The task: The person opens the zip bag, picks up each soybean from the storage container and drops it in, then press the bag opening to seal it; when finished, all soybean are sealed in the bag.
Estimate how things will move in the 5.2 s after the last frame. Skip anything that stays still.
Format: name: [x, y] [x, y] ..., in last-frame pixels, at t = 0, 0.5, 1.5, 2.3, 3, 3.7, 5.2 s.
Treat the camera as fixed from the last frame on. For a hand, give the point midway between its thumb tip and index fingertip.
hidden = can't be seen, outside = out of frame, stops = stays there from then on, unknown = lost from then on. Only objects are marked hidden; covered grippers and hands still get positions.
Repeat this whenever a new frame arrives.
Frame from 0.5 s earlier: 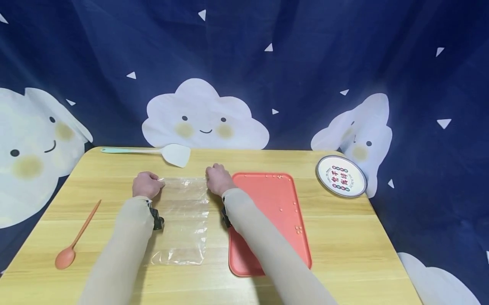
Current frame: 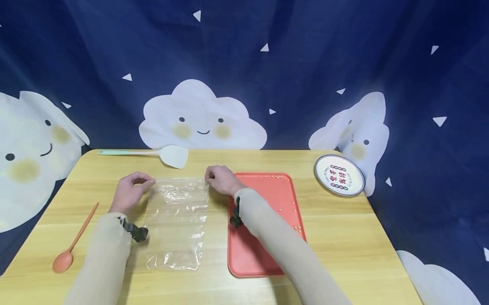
clear plastic zip bag: [178, 223] [185, 221] [211, 252] [218, 248] [220, 254] [220, 242] [214, 232]
left hand: [150, 181] [148, 188] [192, 204] [207, 200] [223, 213] [223, 218] [190, 197]
right hand: [203, 182] [215, 184] [232, 209] [235, 210] [230, 210] [236, 195] [229, 192]

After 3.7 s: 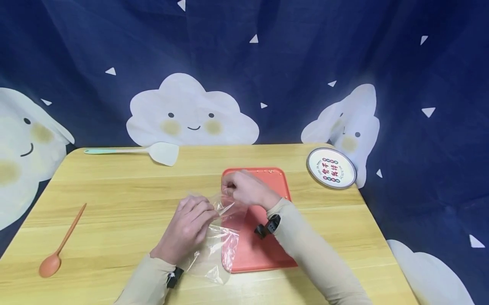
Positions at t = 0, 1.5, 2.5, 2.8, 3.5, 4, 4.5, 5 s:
clear plastic zip bag: [212, 240] [205, 230] [185, 220] [178, 215] [182, 216] [183, 216] [184, 217] [184, 221]
small yellow soybean: [273, 204] [273, 204] [273, 204] [273, 204] [272, 202] [262, 194] [208, 181] [182, 192]
left hand: [214, 216] [179, 195] [145, 199] [141, 202] [155, 209] stops
right hand: [227, 192] [220, 189] [251, 179] [270, 196] [271, 205] [260, 194] [207, 183] [179, 193]

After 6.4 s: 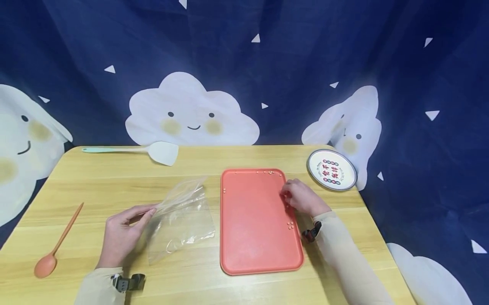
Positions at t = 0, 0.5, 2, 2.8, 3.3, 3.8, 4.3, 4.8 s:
small yellow soybean: [285, 197] [283, 196] [183, 192] hidden hidden hidden hidden hidden
small yellow soybean: [289, 206] [289, 206] [289, 206] hidden hidden [286, 203] [276, 195] [232, 181]
right hand: [282, 197] [283, 197] [178, 194] [250, 184] [283, 204] [284, 205] [274, 195] [229, 184]

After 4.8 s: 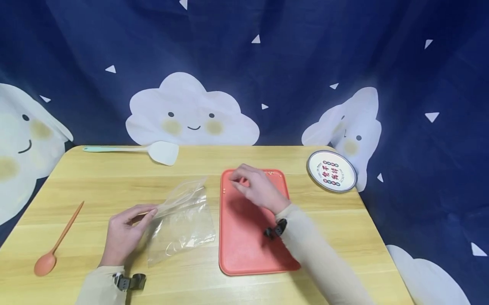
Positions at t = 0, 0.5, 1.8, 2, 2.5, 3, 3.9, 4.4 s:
small yellow soybean: [231, 181] [184, 188] hidden hidden hidden hidden hidden hidden
small yellow soybean: [288, 224] [288, 224] [288, 224] [288, 224] [286, 223] [285, 222] [247, 192] [200, 185]
right hand: [229, 184] [181, 190] [269, 194] [279, 209] [285, 225] [287, 226] [245, 195] [197, 188]

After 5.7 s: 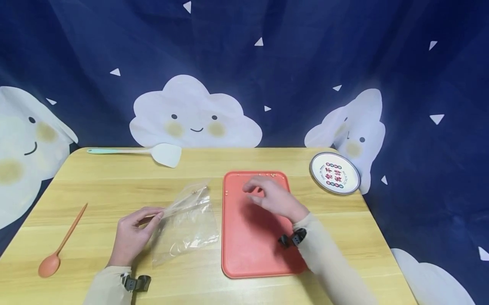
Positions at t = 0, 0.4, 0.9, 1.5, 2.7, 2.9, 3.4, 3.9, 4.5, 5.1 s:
small yellow soybean: hidden hidden hidden [286, 213] [197, 186] [189, 192] hidden hidden hidden hidden
right hand: [243, 196] [276, 209] [288, 221] [283, 217] [194, 189] [186, 193] [199, 189] [252, 198] [287, 227] [293, 232]

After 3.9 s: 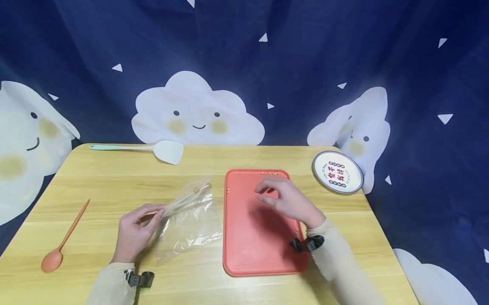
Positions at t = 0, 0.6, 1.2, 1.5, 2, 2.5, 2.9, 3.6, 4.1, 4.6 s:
small yellow soybean: hidden hidden hidden [293, 226] [275, 202] [231, 183] [195, 190] hidden hidden hidden
right hand: [255, 197] [289, 226] [295, 231] [292, 228] [273, 206] [228, 186] [192, 190] [209, 187] [266, 198] [288, 225]

